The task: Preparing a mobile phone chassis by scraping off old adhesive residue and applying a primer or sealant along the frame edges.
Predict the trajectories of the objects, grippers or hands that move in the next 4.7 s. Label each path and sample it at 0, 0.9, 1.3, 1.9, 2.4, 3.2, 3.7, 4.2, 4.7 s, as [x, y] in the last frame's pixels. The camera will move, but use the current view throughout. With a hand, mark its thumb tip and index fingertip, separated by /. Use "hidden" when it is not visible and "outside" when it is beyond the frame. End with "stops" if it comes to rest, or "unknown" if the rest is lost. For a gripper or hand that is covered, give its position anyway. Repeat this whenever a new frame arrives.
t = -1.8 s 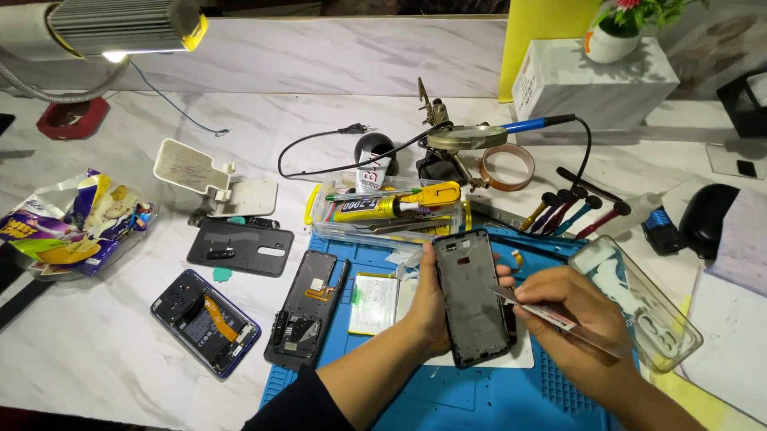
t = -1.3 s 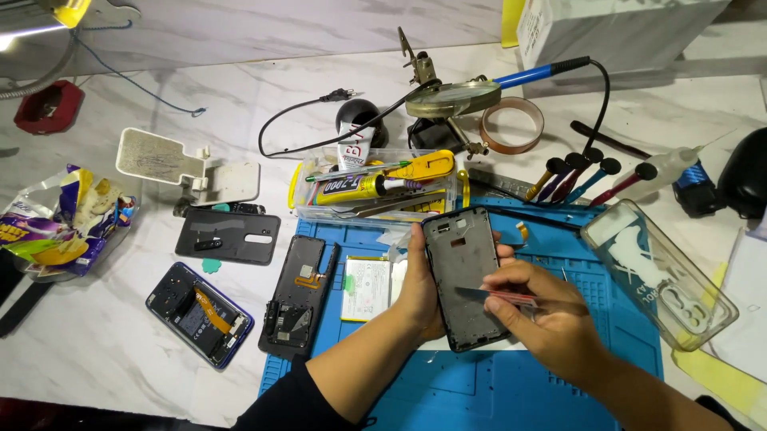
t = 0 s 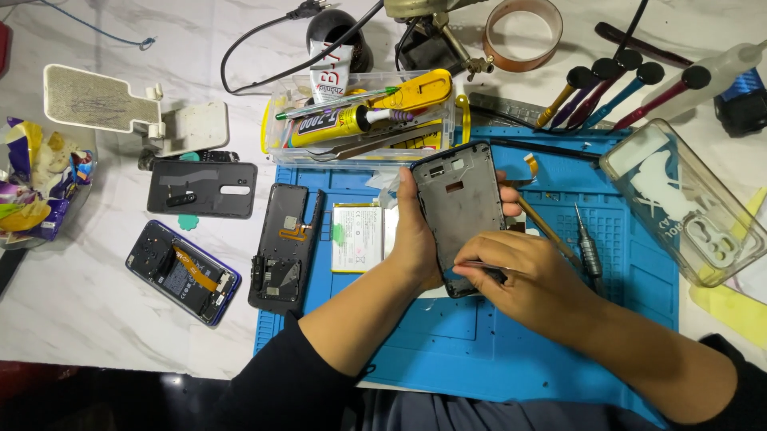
right hand: [458, 263]/[458, 268] [466, 263]/[464, 266] [464, 264]/[464, 267] [463, 268]/[460, 273] [461, 273]/[461, 281] [462, 274]/[462, 279] [463, 273]/[463, 278] [465, 267]/[463, 275] [466, 277]/[463, 279]

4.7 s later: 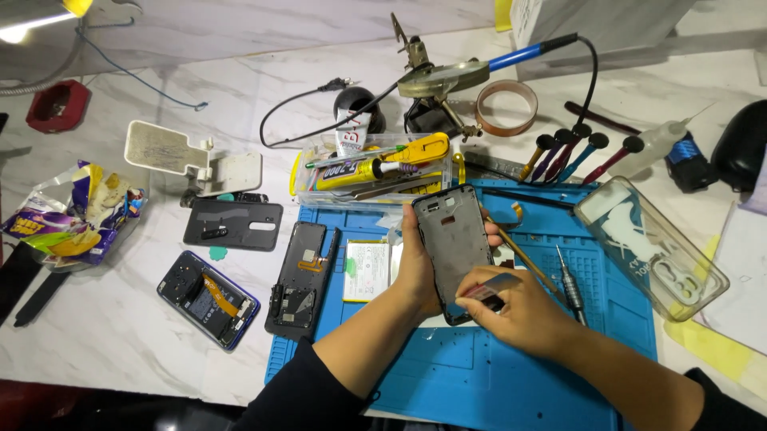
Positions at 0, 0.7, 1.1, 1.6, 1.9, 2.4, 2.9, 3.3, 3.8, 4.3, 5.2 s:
gray phone chassis with blue edges: [458, 254] [456, 257] [456, 252] [457, 256] [456, 256] [461, 252] [461, 253] [455, 251] [450, 252] [443, 249] [456, 250]
flat metal pry tool with red label: [485, 289] [482, 295] [485, 290] [493, 283] [487, 294] [506, 289] [522, 269] [518, 269] [554, 266] [521, 294] [495, 281]
left hand: [405, 205]/[489, 212] [403, 207]/[487, 219] [402, 204]/[485, 213] [404, 205]/[485, 218] [407, 203]/[487, 219] [415, 197]/[492, 218] [414, 201]/[491, 216] [401, 207]/[483, 211] [394, 210]/[480, 210] [384, 211]/[469, 202] [402, 215]/[488, 213]
right hand: [460, 301]/[457, 303] [456, 308]/[456, 309] [460, 300]/[459, 299] [464, 295]/[462, 294] [457, 302]/[456, 300] [471, 285]/[473, 284] [486, 269]/[485, 267] [481, 270]/[478, 275] [519, 256]/[511, 244] [490, 276]/[490, 266] [463, 283]/[461, 276]

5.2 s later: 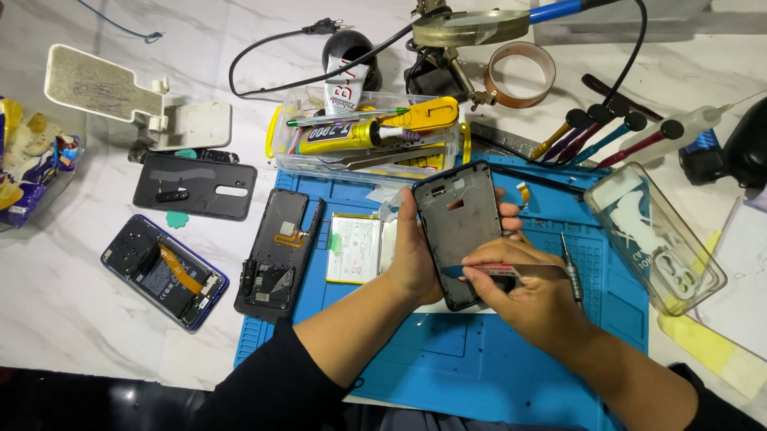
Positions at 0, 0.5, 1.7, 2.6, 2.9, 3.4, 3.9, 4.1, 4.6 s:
flat metal pry tool with red label: [503, 271] [501, 264] [502, 269] [489, 283] [496, 269] [485, 296] [488, 281] [488, 283] [481, 289]
right hand: [466, 271]/[465, 263] [462, 262]/[460, 262] [463, 262]/[460, 262] [460, 283]/[455, 287] [458, 277]/[458, 262] [462, 307]/[454, 306] [463, 287]/[459, 284] [461, 288]/[456, 287] [457, 285]/[452, 291]

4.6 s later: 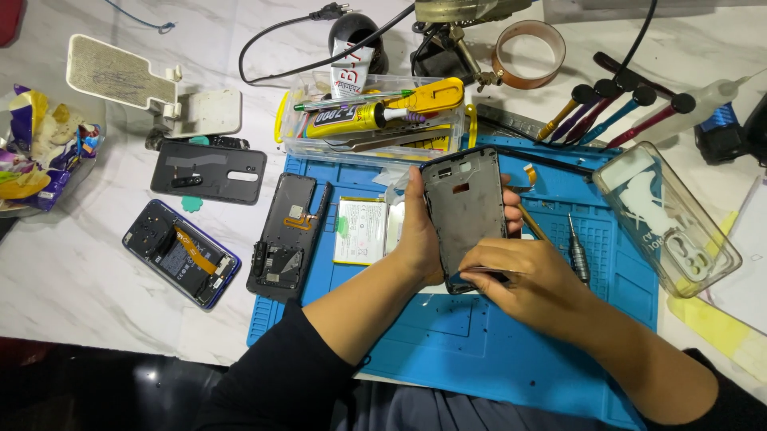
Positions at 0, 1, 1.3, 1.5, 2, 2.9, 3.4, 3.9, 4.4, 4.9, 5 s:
right hand: [463, 267]/[457, 273] [458, 268]/[453, 274] [468, 266]/[463, 267] [462, 267]/[459, 271] [465, 263]/[465, 270] [459, 274]/[468, 285] [460, 275]/[466, 286] [464, 269]/[468, 277] [462, 274]/[463, 282] [457, 279]/[469, 291] [460, 285]/[482, 296]

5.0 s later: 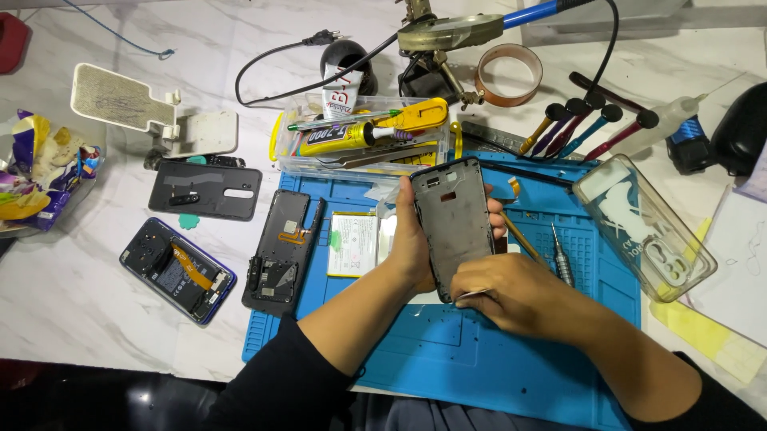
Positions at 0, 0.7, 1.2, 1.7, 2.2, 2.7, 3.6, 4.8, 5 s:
flat metal pry tool with red label: [473, 293] [473, 287] [467, 291] [474, 287] [477, 276] [478, 270] [480, 269] [476, 284] [491, 269]
right hand: [450, 295]/[471, 305] [446, 291]/[470, 304] [441, 293]/[467, 304] [446, 292]/[468, 305] [449, 284]/[465, 298] [456, 281]/[460, 295] [449, 277]/[442, 277] [452, 297]/[447, 296] [455, 277]/[449, 269]

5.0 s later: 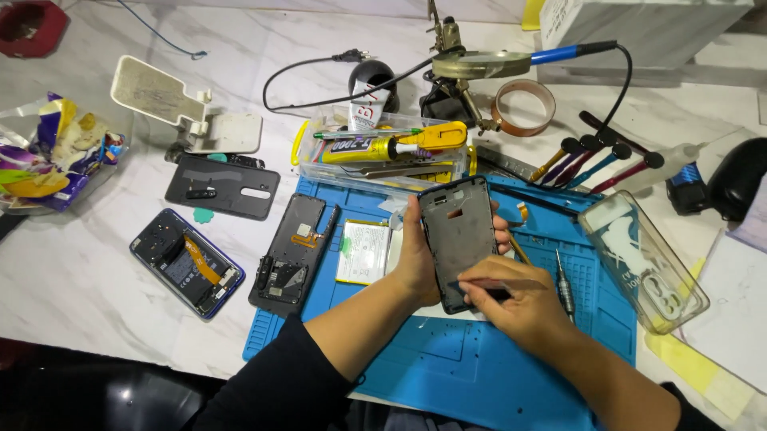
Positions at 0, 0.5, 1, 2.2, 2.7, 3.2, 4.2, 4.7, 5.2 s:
gray phone chassis with blue edges: [461, 243] [455, 244] [446, 235] [492, 287] [486, 271] [455, 236] [452, 231] stops
flat metal pry tool with red label: [499, 284] [548, 315] [536, 300] [520, 346] [536, 296] [550, 253] [494, 278] [492, 280] [487, 283]
left hand: [411, 194]/[496, 207] [402, 183]/[500, 206] [388, 182]/[484, 193] [440, 308]/[526, 267] [429, 288]/[524, 256] [398, 193]/[487, 196] stops
right hand: [463, 288]/[458, 280] [510, 297]/[510, 290] [509, 281]/[511, 280] [501, 363]/[458, 374] [493, 338]/[449, 341] [555, 245]/[506, 251] [463, 277]/[456, 278] [459, 283]/[453, 284] [456, 285]/[449, 287]

